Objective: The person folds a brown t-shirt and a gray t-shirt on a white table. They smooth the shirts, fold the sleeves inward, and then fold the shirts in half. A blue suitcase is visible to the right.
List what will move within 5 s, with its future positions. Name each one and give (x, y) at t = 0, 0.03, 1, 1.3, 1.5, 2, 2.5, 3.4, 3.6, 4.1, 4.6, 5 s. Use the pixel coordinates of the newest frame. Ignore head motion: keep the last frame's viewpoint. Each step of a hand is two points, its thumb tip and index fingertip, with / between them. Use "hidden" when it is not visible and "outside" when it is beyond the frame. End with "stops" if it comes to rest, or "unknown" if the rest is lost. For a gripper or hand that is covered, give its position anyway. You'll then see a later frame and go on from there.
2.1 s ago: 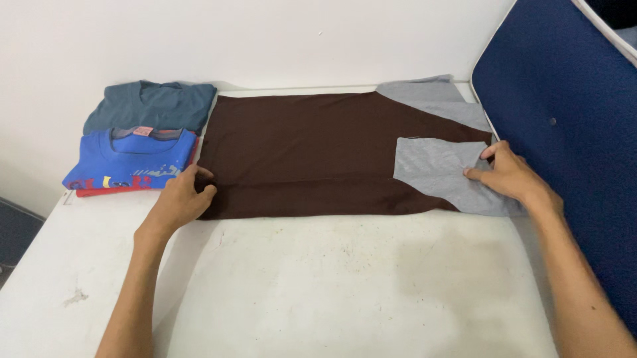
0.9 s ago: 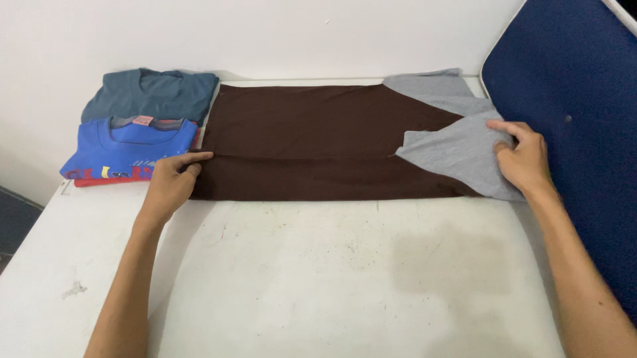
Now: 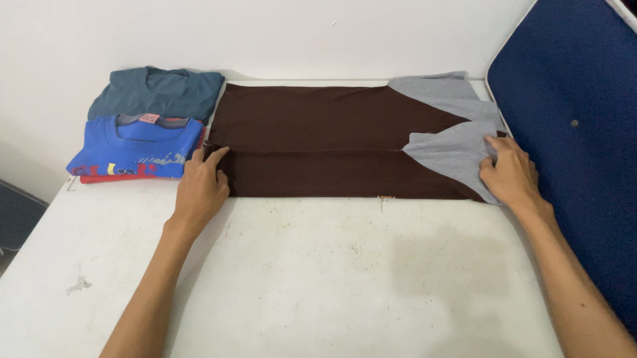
left hand: (219, 173)/(224, 147) (219, 174)/(223, 148) (290, 189)/(285, 169) (247, 168)/(244, 150) (226, 159)/(228, 143) (224, 144)/(231, 142) (240, 152)/(240, 143) (282, 171)/(270, 140) (293, 172)/(283, 140) (271, 164)/(256, 131) (263, 172)/(252, 139) (295, 166)/(289, 141)
right hand: (488, 160)/(487, 137) (488, 160)/(488, 136) (384, 177)/(381, 164) (318, 162)/(315, 152) (337, 147)/(342, 143) (397, 150)/(393, 147) (383, 143)/(382, 139) (331, 177)/(324, 153) (321, 179)/(313, 154) (409, 171)/(402, 159) (494, 160)/(500, 141) (514, 167)/(519, 163)

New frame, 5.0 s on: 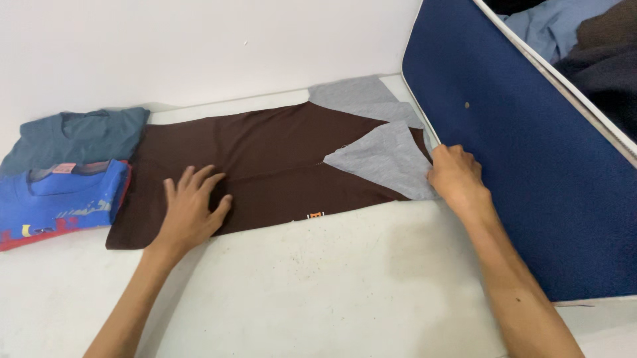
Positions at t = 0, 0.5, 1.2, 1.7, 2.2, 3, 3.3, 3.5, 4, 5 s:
brown t-shirt with gray sleeves: (282, 164) (288, 164) (287, 168) (286, 167) (286, 164) (291, 171) (295, 174) stops
left hand: (227, 201)/(218, 177) (356, 161)/(351, 136) (391, 206)/(370, 158) (358, 184)/(358, 152) (365, 189)/(360, 151) (174, 201)/(173, 185) (162, 196)/(164, 196) (164, 191)/(161, 195) (214, 215)/(206, 185) (146, 211)/(159, 199)
right hand: (434, 170)/(438, 166) (445, 159)/(447, 161) (441, 156)/(447, 153) (373, 175)/(377, 147) (375, 177)/(381, 150) (386, 183)/(405, 159) (369, 165)/(369, 147) (370, 162)/(373, 158) (365, 180)/(375, 151) (384, 166)/(392, 155)

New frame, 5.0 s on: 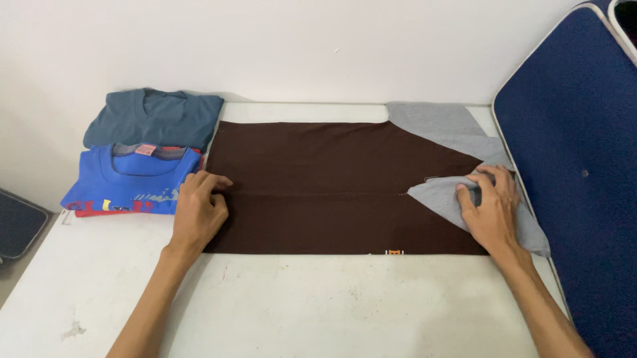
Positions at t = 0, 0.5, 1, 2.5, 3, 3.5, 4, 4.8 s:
left hand: (212, 197)/(227, 186) (213, 193)/(229, 177) (294, 225)/(285, 190) (408, 204)/(398, 190) (444, 183)/(436, 177) (432, 176)/(431, 152) (415, 160)/(401, 148) (423, 165)/(408, 155)
right hand: (459, 191)/(469, 180) (460, 190)/(472, 183) (461, 191)/(469, 176) (496, 194)/(506, 163) (500, 197)/(508, 165) (504, 198)/(504, 167) (507, 165)/(513, 152) (484, 155)/(500, 143)

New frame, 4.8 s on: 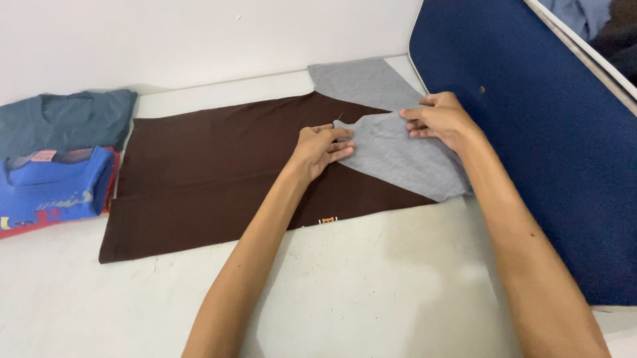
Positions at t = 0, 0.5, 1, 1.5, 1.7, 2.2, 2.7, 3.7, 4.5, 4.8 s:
left hand: (346, 132)/(335, 125) (347, 139)/(346, 131) (249, 182)/(231, 157) (212, 191)/(194, 164) (232, 176)/(228, 170) (338, 139)/(328, 135) (346, 171)/(345, 166) (348, 179)/(355, 170) (370, 180)/(364, 153) (364, 187)/(353, 153)
right hand: (403, 112)/(419, 99) (409, 120)/(415, 109) (396, 142)/(395, 117) (409, 133)/(408, 118) (413, 126)/(409, 114) (410, 129)/(406, 120) (435, 110)/(425, 129) (424, 171)/(414, 145) (409, 156)/(401, 134) (382, 167)/(379, 142)

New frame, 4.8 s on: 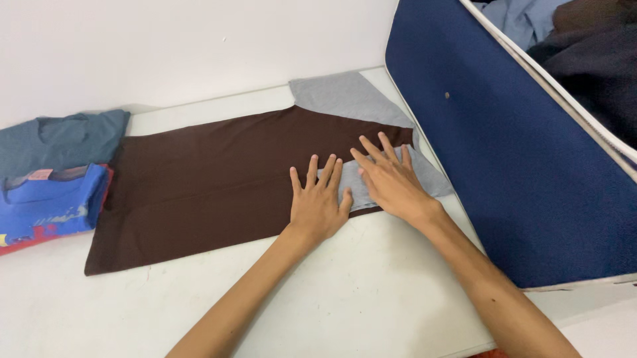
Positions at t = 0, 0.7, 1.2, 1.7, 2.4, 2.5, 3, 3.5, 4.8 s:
brown t-shirt with gray sleeves: (271, 174) (271, 176) (270, 178) (276, 173) (274, 180) (274, 178) (285, 194) (290, 192) (290, 189)
left hand: (347, 193)/(336, 162) (349, 193)/(338, 161) (347, 193)/(337, 161) (347, 199)/(333, 165) (182, 217)/(153, 188) (184, 218)/(154, 188) (204, 220)/(182, 193) (198, 176)/(183, 155) (159, 158)/(153, 144)
right hand: (363, 174)/(359, 151) (360, 174)/(362, 148) (405, 143)/(402, 133) (360, 180)/(365, 150) (361, 183)/(377, 149) (364, 184)/(380, 149) (357, 190)/(368, 160) (353, 156)/(358, 134) (364, 128)/(378, 117)

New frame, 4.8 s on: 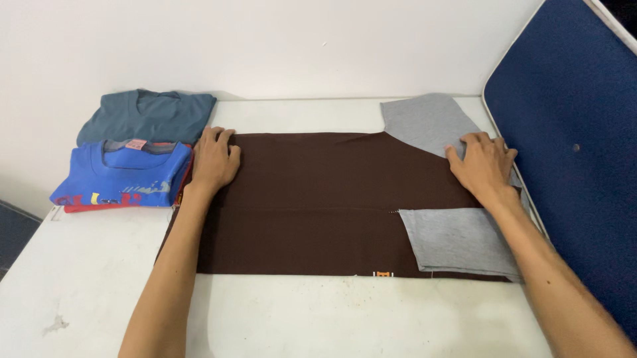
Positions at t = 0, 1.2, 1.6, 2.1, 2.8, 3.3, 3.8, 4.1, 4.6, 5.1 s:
left hand: (234, 148)/(230, 133) (208, 138)/(206, 133) (203, 126)/(206, 129) (209, 134)/(216, 136) (202, 130)/(211, 134) (196, 153)/(204, 161) (198, 173)/(206, 166) (202, 175)/(208, 166) (204, 172)/(201, 165) (192, 167)/(192, 161)
right hand: (449, 150)/(464, 140) (437, 117)/(437, 111) (439, 106)/(444, 108) (442, 104)/(445, 101) (445, 104)/(445, 97) (487, 131)/(480, 131) (483, 150)/(486, 142) (455, 168)/(465, 152) (443, 228)/(437, 203) (487, 184)/(481, 192)

